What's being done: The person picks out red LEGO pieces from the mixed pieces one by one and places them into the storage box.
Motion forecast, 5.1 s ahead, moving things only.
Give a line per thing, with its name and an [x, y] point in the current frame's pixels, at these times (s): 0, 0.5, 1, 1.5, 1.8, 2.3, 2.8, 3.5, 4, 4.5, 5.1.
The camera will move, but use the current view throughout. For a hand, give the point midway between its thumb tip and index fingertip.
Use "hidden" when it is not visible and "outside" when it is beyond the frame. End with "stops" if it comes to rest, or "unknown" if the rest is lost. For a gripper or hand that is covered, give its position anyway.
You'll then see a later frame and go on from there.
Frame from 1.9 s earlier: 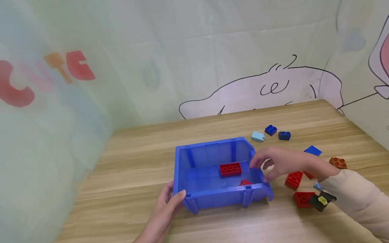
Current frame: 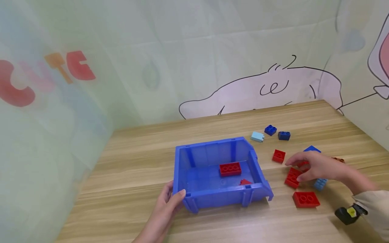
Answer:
red rectangular LEGO brick: [293, 178] [294, 179] [295, 180] [291, 179] [290, 177] [288, 171] [283, 167] [274, 162] [265, 161] [258, 161] [249, 161]
right hand: [281, 171] [282, 174] [284, 177] [283, 176] [282, 174] [280, 169] [276, 164] [267, 160] [258, 160] [251, 159] [243, 161]

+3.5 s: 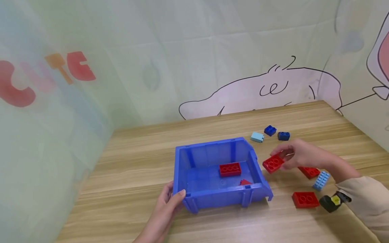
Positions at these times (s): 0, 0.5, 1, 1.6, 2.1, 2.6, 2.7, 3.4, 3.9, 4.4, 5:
red rectangular LEGO brick: [274, 163] [264, 161] [258, 161] [249, 162] [238, 166] [234, 168] [233, 169] [234, 178] stops
right hand: [266, 161] [257, 160] [251, 160] [243, 161] [233, 164] [228, 165] [228, 167] [227, 175] [227, 176] [228, 175] [230, 173]

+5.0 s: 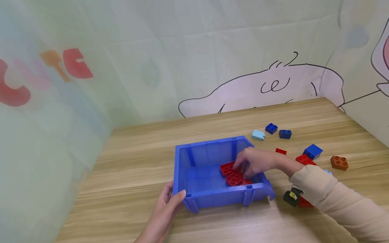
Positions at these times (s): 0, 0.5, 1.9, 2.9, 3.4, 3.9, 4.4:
right hand: [231, 172] [235, 169] [252, 156] [267, 148] stops

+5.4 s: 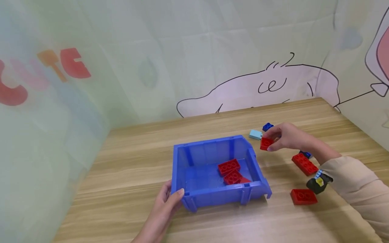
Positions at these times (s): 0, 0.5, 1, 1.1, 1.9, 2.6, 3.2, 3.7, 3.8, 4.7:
small square red LEGO brick: [266, 144] [261, 145] [256, 145] [254, 145] [244, 148] [237, 152] [230, 155] [223, 157] [222, 157] [211, 164]
right hand: [256, 143] [251, 144] [246, 145] [244, 146] [235, 148] [228, 153] [222, 155] [214, 157] [214, 158] [202, 165]

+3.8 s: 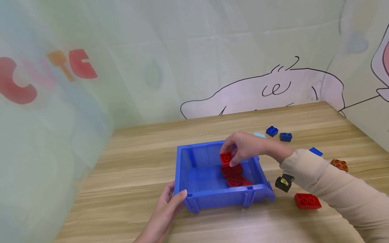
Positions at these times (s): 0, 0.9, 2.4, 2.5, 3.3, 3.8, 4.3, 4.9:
small square red LEGO brick: [226, 159] [215, 166] [212, 175] stops
right hand: [217, 159] [206, 167] [205, 175] [205, 175] [206, 171] [207, 170] [209, 168] [217, 163]

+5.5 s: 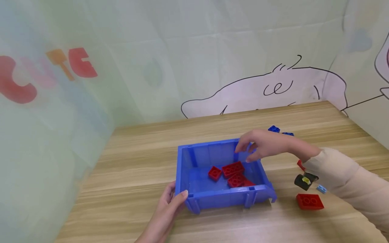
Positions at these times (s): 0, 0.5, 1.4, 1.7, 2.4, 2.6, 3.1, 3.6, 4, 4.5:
long red LEGO brick: [301, 165] [301, 165] [301, 165] [301, 165] [301, 165] [301, 165] [301, 165] [315, 171] stops
right hand: [233, 157] [242, 158] [265, 159] [272, 161] [290, 166] [295, 168] [303, 168] stops

